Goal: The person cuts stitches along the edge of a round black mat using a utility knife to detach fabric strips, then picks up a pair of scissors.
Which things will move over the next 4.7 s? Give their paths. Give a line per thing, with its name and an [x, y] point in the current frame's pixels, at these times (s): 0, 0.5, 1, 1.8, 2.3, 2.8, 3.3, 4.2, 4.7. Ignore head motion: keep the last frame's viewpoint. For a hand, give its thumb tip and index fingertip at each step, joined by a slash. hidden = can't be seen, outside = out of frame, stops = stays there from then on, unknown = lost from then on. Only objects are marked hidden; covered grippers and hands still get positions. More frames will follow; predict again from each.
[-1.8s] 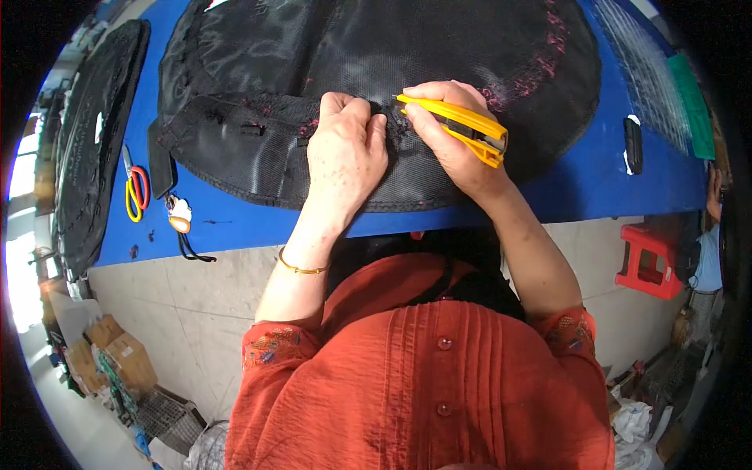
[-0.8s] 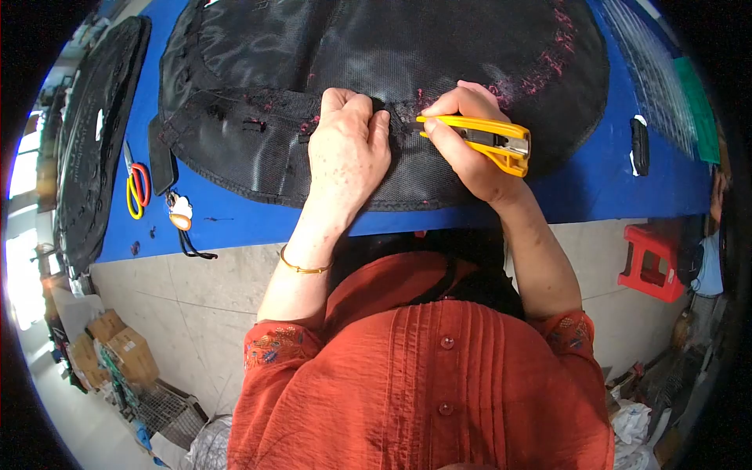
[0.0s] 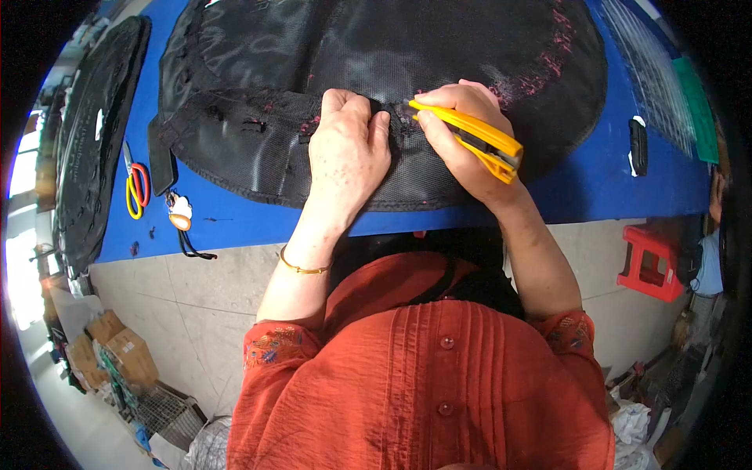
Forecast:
yellow utility knife: [469, 134] [466, 127] [460, 125] [472, 134] [478, 140] [469, 118] [458, 117] [467, 126] [477, 134]
right hand: [425, 121]/[424, 108] [424, 116]/[423, 99] [415, 117]/[415, 101] [427, 123]/[428, 114] [430, 128]/[437, 122] [422, 113]/[421, 99] [415, 109]/[414, 95] [423, 116]/[425, 112] [431, 124]/[433, 125]

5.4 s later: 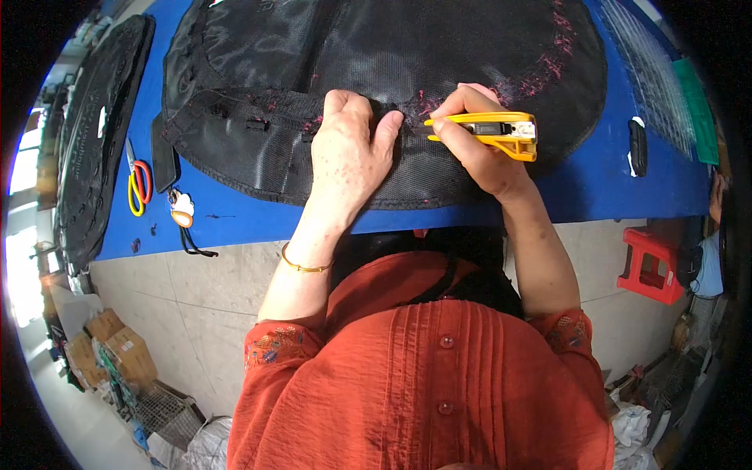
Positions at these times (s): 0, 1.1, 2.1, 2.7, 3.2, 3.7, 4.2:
yellow utility knife: [485, 130] [461, 118] [475, 133] [486, 120] [483, 120] [472, 116] [475, 116]
left hand: [390, 119]/[369, 119] [386, 121]/[371, 120] [386, 120]/[370, 118] [385, 121]/[367, 119] [428, 361]/[437, 356] [479, 376]/[492, 360] [466, 400]/[475, 375]
right hand: [438, 128]/[444, 131] [417, 116]/[413, 99] [431, 122]/[434, 123] [444, 105]/[442, 108] [442, 104]/[446, 104] [436, 108]/[443, 108] [440, 108]/[448, 110]

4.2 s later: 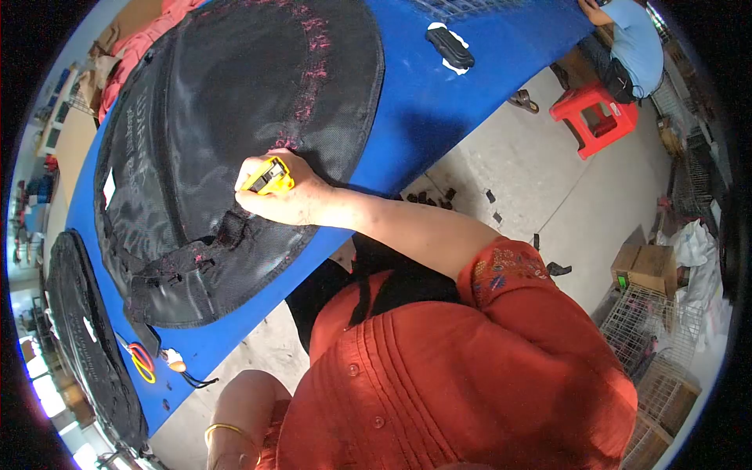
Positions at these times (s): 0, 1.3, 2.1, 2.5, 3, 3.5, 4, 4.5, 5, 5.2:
left hand: [310, 388]/[304, 366] [292, 443]/[305, 400] outside outside outside outside outside outside [294, 360]/[280, 351] [196, 287]/[195, 291]

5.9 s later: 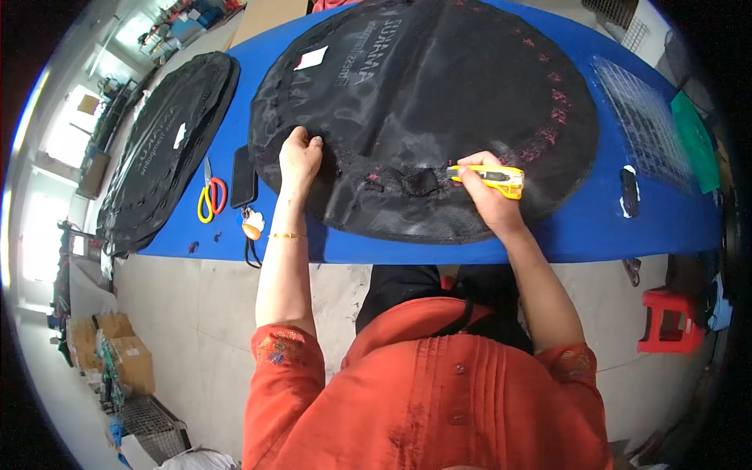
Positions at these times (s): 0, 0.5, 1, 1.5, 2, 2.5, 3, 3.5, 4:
yellow utility knife: [488, 177] [488, 175] [488, 174] [487, 175] [498, 152] [519, 138] stops
scissors with red and yellow handles: [211, 189] [211, 189] [211, 189] [211, 189] [211, 189] [211, 189] [210, 184] [208, 190] [179, 195]
left hand: [320, 137]/[310, 145] [309, 153]/[290, 150] [303, 146]/[294, 155] [302, 150]/[293, 159] [301, 149]/[291, 157] [279, 179]/[272, 178] [220, 197]/[207, 205] [212, 197]/[202, 210] [181, 202]/[189, 207]
right hand: [461, 169]/[460, 168] [461, 168]/[459, 168] [461, 168]/[459, 169] [461, 167]/[459, 165] [469, 145]/[470, 145] [490, 130]/[498, 151] [501, 128]/[517, 155] [523, 147]/[525, 162] [477, 180]/[481, 191]

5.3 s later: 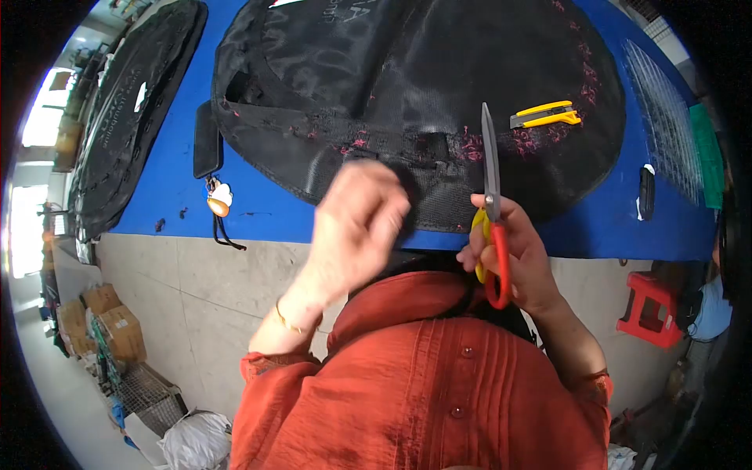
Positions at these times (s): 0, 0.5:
scissors with red and yellow handles: [493, 209] [475, 244]
left hand: [397, 203]/[397, 198] [410, 151]/[394, 153]
right hand: [478, 253]/[475, 199] [485, 262]/[454, 247]

